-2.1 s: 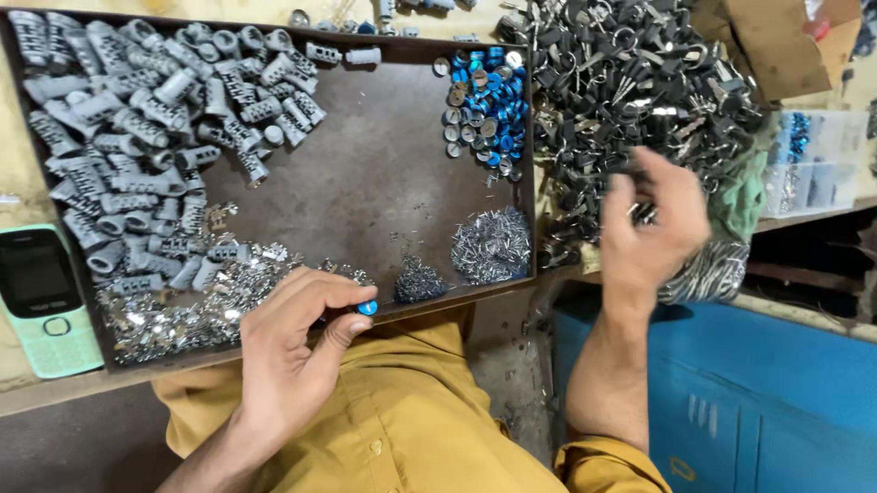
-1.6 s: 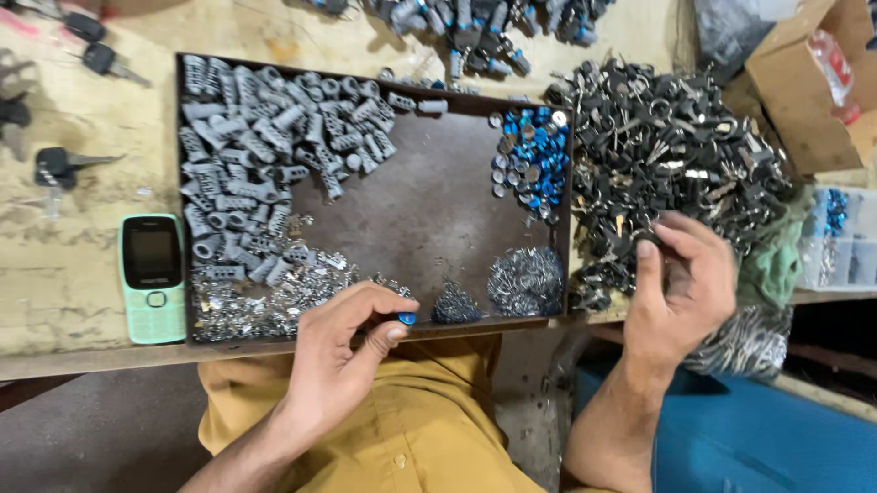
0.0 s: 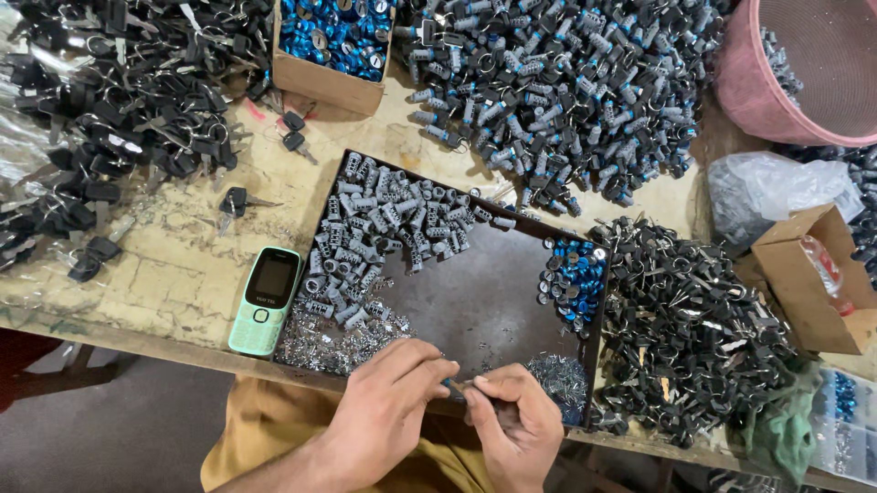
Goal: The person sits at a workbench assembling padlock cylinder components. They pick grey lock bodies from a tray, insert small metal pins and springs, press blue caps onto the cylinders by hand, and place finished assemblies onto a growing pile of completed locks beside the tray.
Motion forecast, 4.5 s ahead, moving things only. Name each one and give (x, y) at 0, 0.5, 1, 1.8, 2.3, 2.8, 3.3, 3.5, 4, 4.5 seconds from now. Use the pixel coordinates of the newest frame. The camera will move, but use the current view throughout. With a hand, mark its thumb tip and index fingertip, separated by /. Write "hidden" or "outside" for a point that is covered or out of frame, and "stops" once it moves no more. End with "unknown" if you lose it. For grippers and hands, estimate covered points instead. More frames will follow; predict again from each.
grey lock cylinder with blue cap: (447, 385) (444, 382) (465, 318) (449, 302) stops
pair of black-headed keys on a ring: (473, 390) (470, 382) (497, 328) (478, 302) stops
left hand: (437, 391)/(449, 370) (448, 393)/(449, 367) (423, 377)/(403, 331) (389, 355)/(384, 343) (423, 371)/(413, 355) (409, 356)/(407, 346) (441, 394)/(433, 382) (446, 408)/(441, 408) (459, 407)/(449, 403) (443, 378)/(434, 377)
right hand: (471, 394)/(480, 386) (465, 389)/(470, 367) (474, 340)/(479, 310) (416, 361)/(412, 350) (429, 371)/(433, 358) (455, 356)/(455, 340) (454, 389)/(462, 376) (456, 403)/(471, 395) (467, 398)/(483, 384) (532, 368)/(515, 351)

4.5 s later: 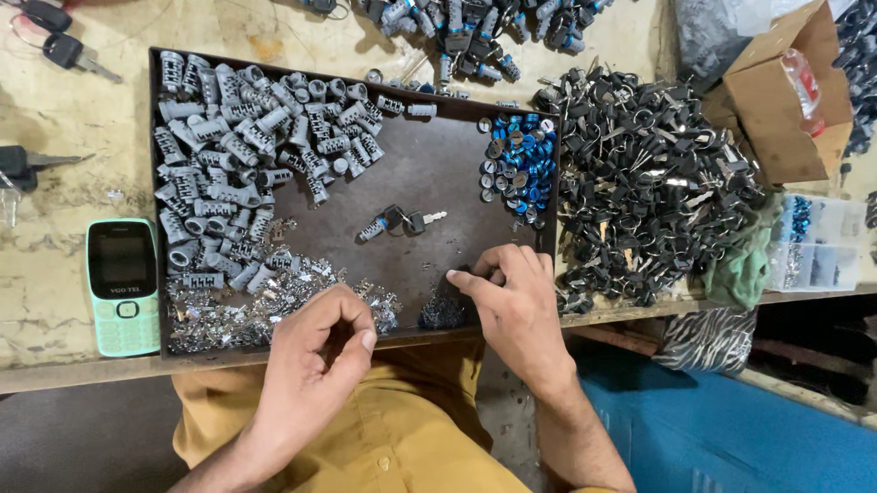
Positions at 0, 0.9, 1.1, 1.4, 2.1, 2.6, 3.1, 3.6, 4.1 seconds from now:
left hand: (367, 337)/(355, 339) (410, 333)/(406, 337) (409, 335)/(404, 339) (409, 334)/(398, 334) (409, 323)/(405, 324) (429, 321)/(429, 328) (410, 327)/(414, 332) (401, 330)/(395, 337) (376, 323)/(372, 331)
right hand: (477, 291)/(453, 278) (433, 333)/(434, 327) (429, 336)/(431, 327) (422, 335)/(425, 319) (540, 284)/(541, 271) (445, 338)/(458, 328) (425, 335)/(437, 330) (408, 340)/(419, 331) (402, 326)/(411, 307)

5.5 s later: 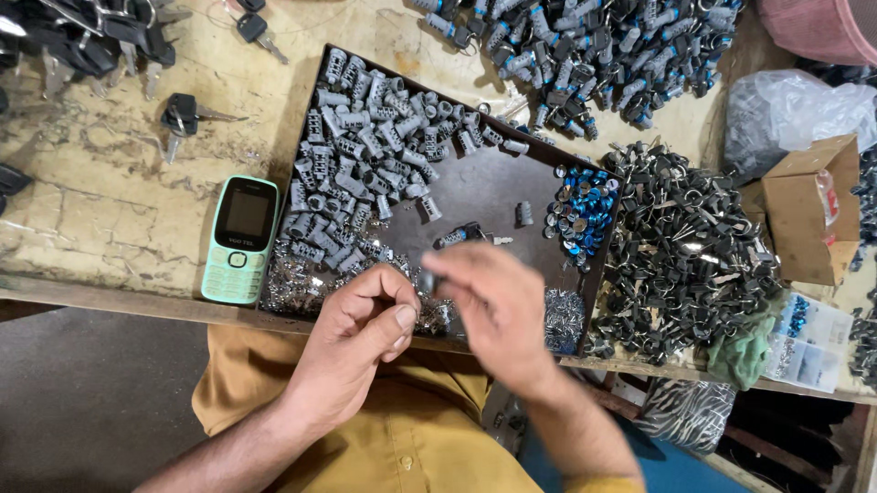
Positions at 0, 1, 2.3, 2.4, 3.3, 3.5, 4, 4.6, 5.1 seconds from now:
grey slotted lock cylinder: (429, 281) (468, 340) (468, 330) (466, 319) hidden hidden (476, 325) (446, 317) (421, 310)
small blue cap: hidden hidden hidden hidden hidden hidden (480, 337) (453, 324) (428, 312)
left hand: (413, 312)/(404, 318) (452, 341)/(437, 341) (460, 340)/(462, 331) (457, 329)/(458, 322) (448, 323)/(451, 318) (450, 321)/(452, 313) (478, 354)/(470, 341) (464, 351)/(468, 324) (423, 315)/(430, 306)
right hand: (444, 280)/(434, 255) (482, 334)/(470, 314) (454, 351)/(473, 318) (463, 344)/(478, 311) (572, 248)/(579, 235) (579, 256)/(585, 248) (481, 351)/(487, 322) (438, 367)/(468, 331) (497, 249)/(508, 220)

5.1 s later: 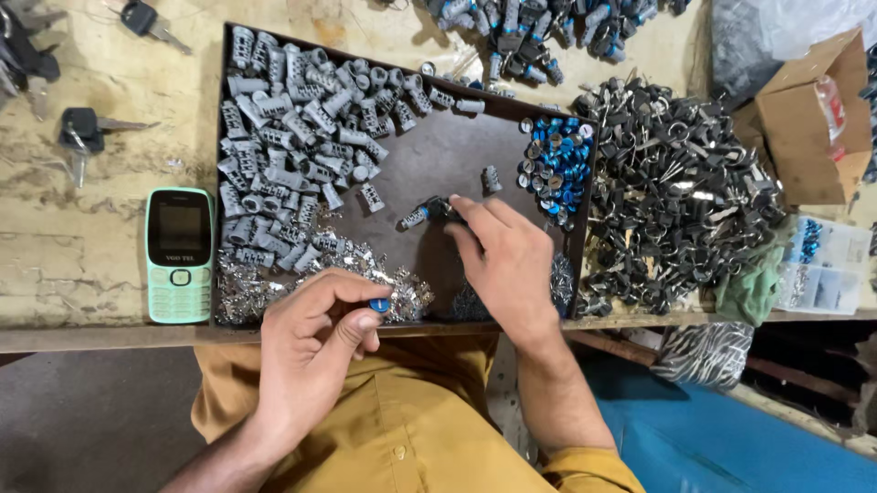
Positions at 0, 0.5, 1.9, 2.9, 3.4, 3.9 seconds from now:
grey lock cylinder with blue cap: (414, 218) (396, 340) hidden hidden hidden hidden
pair of black-headed keys on a ring: (445, 208) (426, 333) hidden hidden hidden hidden
small blue cap: (381, 305) (401, 310) hidden hidden hidden hidden
left hand: (375, 309)/(382, 299) (401, 316)/(405, 299) (315, 297)/(309, 297) (408, 353)/(406, 344) (415, 339)/(410, 338) (404, 345)/(393, 344)
right hand: (453, 225)/(457, 192) (440, 322)/(439, 305) (374, 284)/(368, 274) (417, 354)/(423, 345) (508, 268)/(519, 248) (503, 268)/(512, 252)

